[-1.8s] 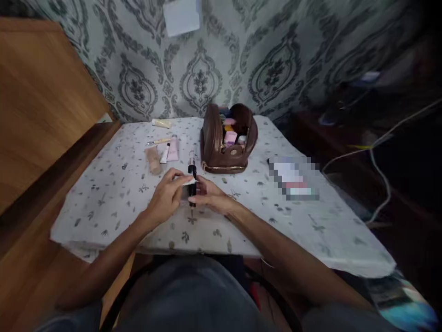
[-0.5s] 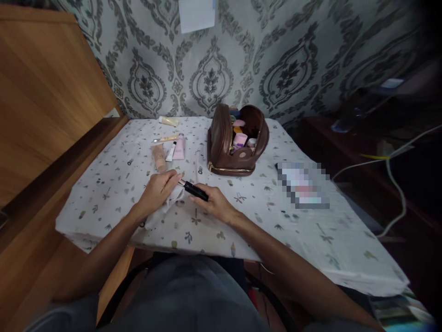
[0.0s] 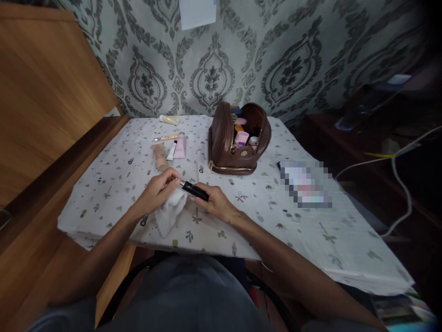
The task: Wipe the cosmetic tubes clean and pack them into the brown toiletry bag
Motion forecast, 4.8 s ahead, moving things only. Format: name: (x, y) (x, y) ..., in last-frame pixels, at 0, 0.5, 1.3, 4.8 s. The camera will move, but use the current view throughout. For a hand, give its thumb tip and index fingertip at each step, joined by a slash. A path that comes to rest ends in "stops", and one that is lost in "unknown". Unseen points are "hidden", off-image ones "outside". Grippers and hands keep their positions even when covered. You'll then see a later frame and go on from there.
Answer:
black makeup brush with silver ferrule: (193, 190) (193, 188) (195, 189) (262, 102)
left hand: (181, 179)/(179, 184) (183, 186)/(184, 171) (187, 180)/(182, 188) unknown
right hand: (190, 197)/(191, 196) (191, 196)/(191, 195) (191, 199)/(186, 199) (256, 103)/(255, 111)

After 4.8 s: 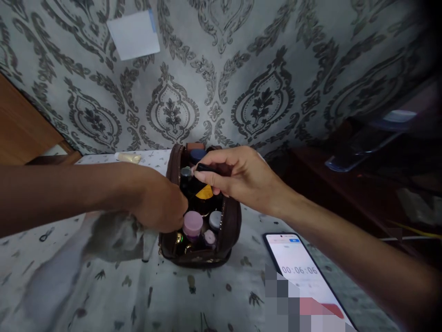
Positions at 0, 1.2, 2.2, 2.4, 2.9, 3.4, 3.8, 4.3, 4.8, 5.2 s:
white wipe: hidden (103, 259) (107, 259) (108, 259) (112, 254) (80, 294) (74, 262) (71, 239) (37, 308) (71, 297)
wooden-handled makeup brush: (119, 185) (119, 185) (119, 185) (119, 185) (119, 185) (119, 185) (122, 185) (110, 182) (119, 266) (112, 287)
brown toiletry bag: hidden (200, 212) (198, 213) (199, 214) (200, 212) (191, 208) stops
right hand: (193, 173)/(197, 182) (188, 192)/(189, 195) (191, 185)/(187, 189) (181, 182)/(177, 192) (181, 186)/(177, 190) (174, 184)/(173, 191) (180, 178)/(174, 166) (53, 293)/(62, 258) outside/(93, 319) outside

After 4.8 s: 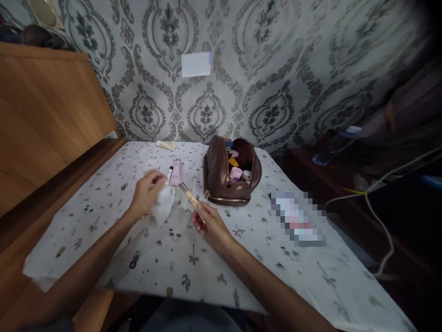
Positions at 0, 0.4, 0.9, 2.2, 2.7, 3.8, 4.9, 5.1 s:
white wipe: (162, 205) (184, 198) (169, 207) (161, 234) (157, 236) (162, 233) (170, 202) (171, 197)
wooden-handled makeup brush: (191, 198) (186, 211) (184, 212) (184, 218) (183, 218) (185, 216) (180, 215) (183, 212)
left hand: (166, 178)/(166, 181) (186, 191)/(181, 201) (174, 189)/(171, 198) (173, 202)/(164, 219) (173, 206)/(168, 218) (174, 201)/(167, 212) unknown
right hand: (195, 203)/(193, 211) (188, 216)/(185, 226) (189, 221)/(182, 212) (187, 225)/(181, 217) (187, 224)/(181, 219) (190, 219)/(184, 220) (186, 222)/(179, 220) (187, 218)/(185, 225)

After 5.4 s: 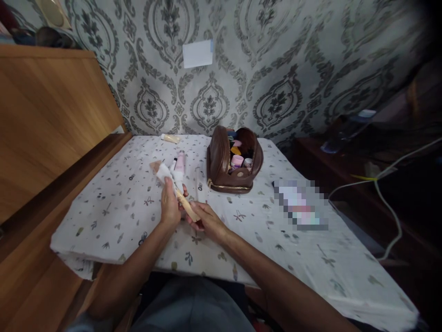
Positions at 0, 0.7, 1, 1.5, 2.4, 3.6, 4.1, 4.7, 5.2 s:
white wipe: (166, 175) (188, 182) (192, 190) (190, 208) (167, 193) (205, 194) (233, 168) (235, 147) (230, 150)
wooden-handled makeup brush: (185, 204) (193, 204) (188, 189) (184, 190) (176, 191) (218, 180) (295, 128) (248, 121) (236, 132)
left hand: (167, 176)/(184, 187) (191, 182)/(194, 184) (192, 192)/(192, 192) (188, 211)/(188, 208) (170, 186)/(171, 196) (214, 195)/(214, 196) (231, 166)/(238, 158) (235, 141)/(242, 136) (231, 142)/(236, 141)
right hand: (190, 201)/(187, 215) (189, 208)/(197, 216) (189, 211)/(190, 214) (189, 205)/(191, 204) (186, 209)/(193, 210) (217, 184)/(217, 184) (326, 109)/(316, 117) (253, 111)/(255, 119) (237, 120)/(237, 127)

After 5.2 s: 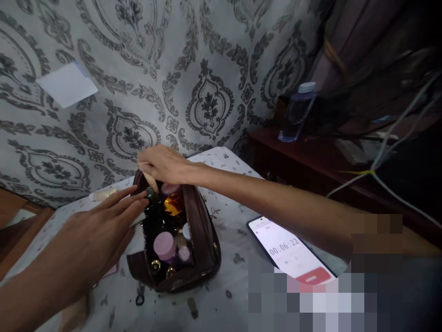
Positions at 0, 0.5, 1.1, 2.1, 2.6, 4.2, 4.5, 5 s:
white wipe: (137, 235) (137, 233) (136, 232) (135, 231) (46, 259) (105, 259) (97, 311) outside
pink cosmetic tube with silver cap: (110, 246) (110, 246) (110, 246) (110, 246) (110, 246) (113, 275) (107, 331) outside
brown toiletry bag: (175, 235) (176, 234) (179, 231) (178, 230) (171, 224) stops
left hand: (131, 221)/(151, 203) (135, 222)/(154, 204) (130, 221)/(153, 207) (126, 222)/(147, 202) (40, 256)/(59, 243) (106, 265)/(102, 240) (97, 326)/(92, 273) (65, 311)/(73, 321)
right hand: (144, 165)/(149, 175) (160, 186)/(156, 190) (161, 187)/(160, 195) (166, 185)/(159, 193) (158, 172)/(148, 179) outside/(115, 293) outside/(96, 328) outside

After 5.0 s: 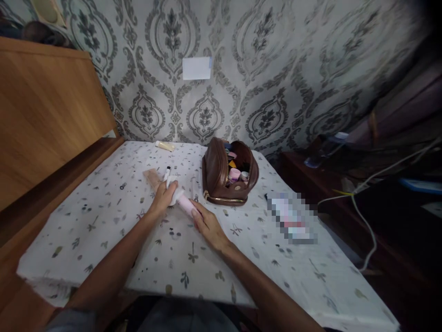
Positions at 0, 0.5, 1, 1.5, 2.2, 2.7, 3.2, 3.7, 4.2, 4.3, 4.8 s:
white wipe: (175, 193) (172, 199) (173, 200) (177, 198) (193, 227) (181, 232) (190, 224) (158, 223) (197, 229) (191, 224) (161, 226)
pink cosmetic tube with silver cap: (186, 205) (185, 211) (191, 205) (191, 204) (184, 213) (178, 220) (179, 219) (179, 219) (177, 219) (176, 217) (180, 220)
left hand: (177, 182)/(175, 189) (184, 196)/(177, 199) (186, 187)/(184, 196) (174, 178)/(181, 186) (196, 231)/(192, 216) (177, 240)/(183, 225) (179, 226)/(185, 218) (156, 216)/(158, 213) (188, 235)/(195, 221) (181, 231)/(188, 217) (160, 219)/(162, 212)
right hand: (192, 209)/(186, 201) (194, 220)/(187, 205) (195, 214)/(190, 198) (193, 215)/(190, 195) (195, 223)/(188, 212) (197, 230)/(195, 222) (197, 231)/(198, 226) (197, 231)/(196, 226) (199, 230)/(196, 223) (197, 229)/(196, 224) (196, 235)/(194, 225)

